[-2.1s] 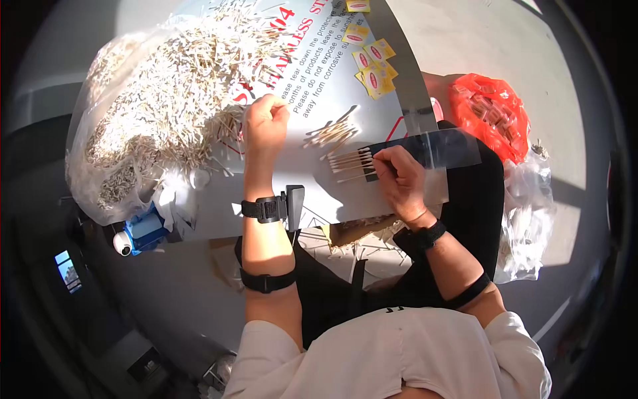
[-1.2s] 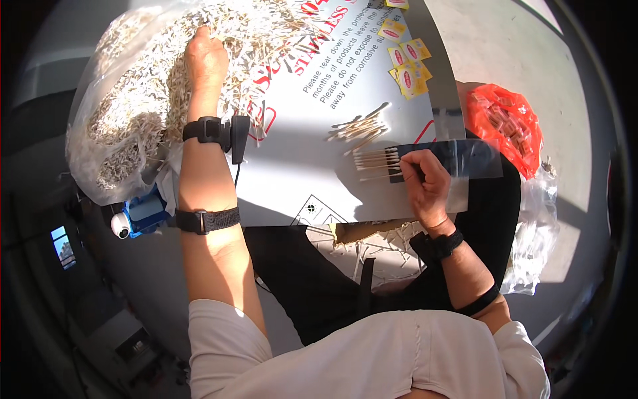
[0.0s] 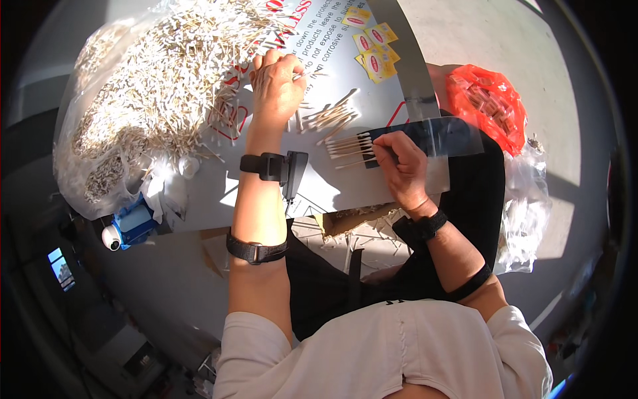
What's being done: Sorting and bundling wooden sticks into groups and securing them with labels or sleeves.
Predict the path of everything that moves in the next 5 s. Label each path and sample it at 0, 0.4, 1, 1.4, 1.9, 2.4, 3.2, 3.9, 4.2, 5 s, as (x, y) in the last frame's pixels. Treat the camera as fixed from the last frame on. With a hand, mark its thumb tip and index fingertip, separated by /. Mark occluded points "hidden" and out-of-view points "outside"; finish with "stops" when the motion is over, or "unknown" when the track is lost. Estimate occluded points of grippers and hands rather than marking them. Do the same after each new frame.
row of wooden cotton swabs: (350, 150) (350, 150) (350, 150) (350, 150) (350, 150) (350, 150) (352, 136) (355, 137) (355, 137) (361, 141)
left hand: (300, 81)/(298, 67) (320, 85)/(317, 81) (323, 105)/(326, 107) (313, 109)/(322, 100) (312, 133)/(311, 120) (316, 108)/(315, 109) (321, 108)/(319, 92) (336, 90)/(335, 87) (334, 109)/(333, 98) (339, 105)/(338, 103)
right hand: (379, 146)/(381, 145) (379, 146)/(382, 146) (383, 127)/(387, 119) (379, 111)/(376, 108) (367, 106)/(360, 100) (376, 105)/(374, 101) (375, 92)/(364, 78) (369, 83)/(358, 74) (366, 86)/(354, 75) (375, 110)/(373, 96)

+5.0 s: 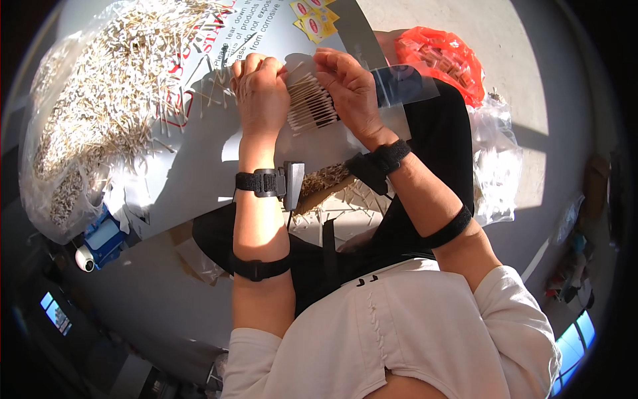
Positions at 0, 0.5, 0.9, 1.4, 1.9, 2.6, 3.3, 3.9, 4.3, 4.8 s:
left hand: (285, 73)/(283, 72) (271, 68)/(272, 69) (290, 79)/(284, 62) (289, 79)/(288, 76) (289, 84)/(295, 75) (292, 70)/(292, 69) (291, 71)/(288, 69) (267, 72)/(262, 56) (246, 92)/(245, 69) (327, 137)/(301, 95)
right hand: (320, 70)/(317, 57) (329, 69)/(327, 62) (330, 62)/(321, 46) (321, 57)/(316, 49) (308, 60)/(295, 48) (305, 68)/(295, 54) (312, 67)/(306, 56) (316, 66)/(310, 49) (335, 59)/(326, 44) (346, 113)/(345, 101)

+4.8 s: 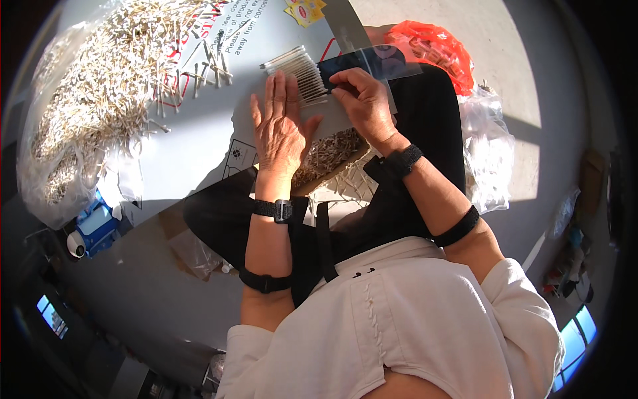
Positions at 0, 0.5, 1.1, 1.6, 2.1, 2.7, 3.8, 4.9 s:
left hand: (317, 117)/(292, 77) (285, 117)/(285, 101) (282, 104)/(287, 96) (274, 87)/(252, 70) (280, 82)/(280, 79) (264, 68)/(238, 55) (278, 56)/(249, 39) (323, 88)/(291, 51)
right hand: (334, 92)/(333, 81) (325, 104)/(320, 95) (323, 102)/(321, 99) (320, 71)/(325, 50) (315, 76)/(311, 73) (314, 63)/(310, 47) (321, 44)/(316, 30) (306, 48)/(307, 46)

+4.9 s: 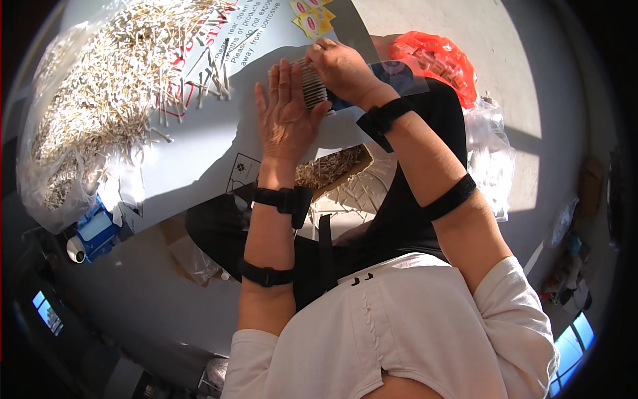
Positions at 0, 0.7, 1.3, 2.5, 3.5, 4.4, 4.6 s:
left hand: (327, 103)/(296, 64) (286, 88)/(253, 64) (312, 119)/(282, 82) unknown
right hand: (311, 60)/(312, 58) (329, 52)/(324, 43) (342, 84)/(339, 77) (335, 111)/(334, 105) (329, 95)/(327, 88) (325, 89)/(323, 83) (325, 87)/(324, 84)

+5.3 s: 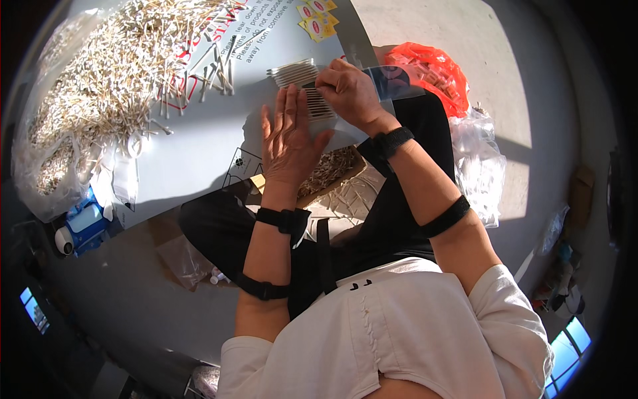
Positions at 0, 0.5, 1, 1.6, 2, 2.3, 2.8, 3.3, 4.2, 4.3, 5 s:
row of wooden cotton swabs: (305, 93) (315, 107) (312, 102) (317, 99) (318, 98) (327, 95) (341, 91) (356, 87) (362, 85) (370, 86) (372, 84)
clear plastic sleeve: (396, 83) (396, 83) (396, 83) (396, 83) (396, 83) (392, 83) (376, 81) (381, 82) (375, 83) (382, 83) (386, 80)
right hand: (321, 86)/(319, 81) (314, 73)/(312, 64) (332, 120)/(318, 99) (339, 129)/(332, 92) (341, 133)/(338, 95) (375, 89)/(379, 86) (360, 83)/(363, 84) (371, 85)/(377, 84) (368, 82)/(376, 84) (377, 75)/(382, 78) (389, 71)/(376, 77)

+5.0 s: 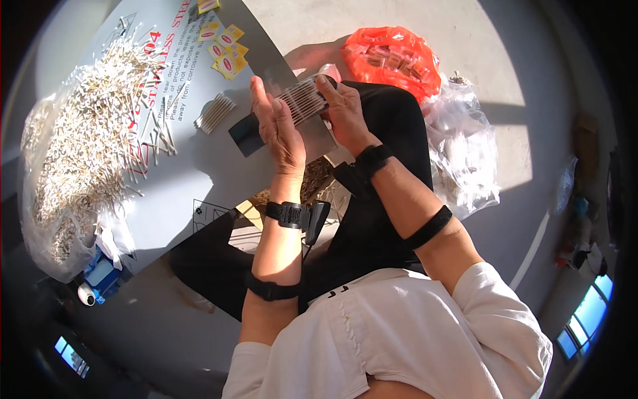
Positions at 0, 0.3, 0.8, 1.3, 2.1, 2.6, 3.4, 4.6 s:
yellow paper label: (227, 66) (227, 66) (228, 68) (256, 98) (293, 109) (300, 104) stops
left hand: (276, 99)/(255, 79) (272, 94)/(253, 77) (232, 74)/(220, 60) (246, 88)/(241, 93) (283, 99)/(279, 104) (282, 99)/(281, 97) (314, 131)/(266, 102) (254, 128)/(228, 108)
right hand: (321, 78)/(311, 89) (324, 81)/(313, 91) (328, 80)/(318, 92) (317, 86)/(312, 91) (314, 86)/(308, 91) (317, 80)/(310, 91) (322, 92)/(320, 99) (347, 68)/(342, 74)

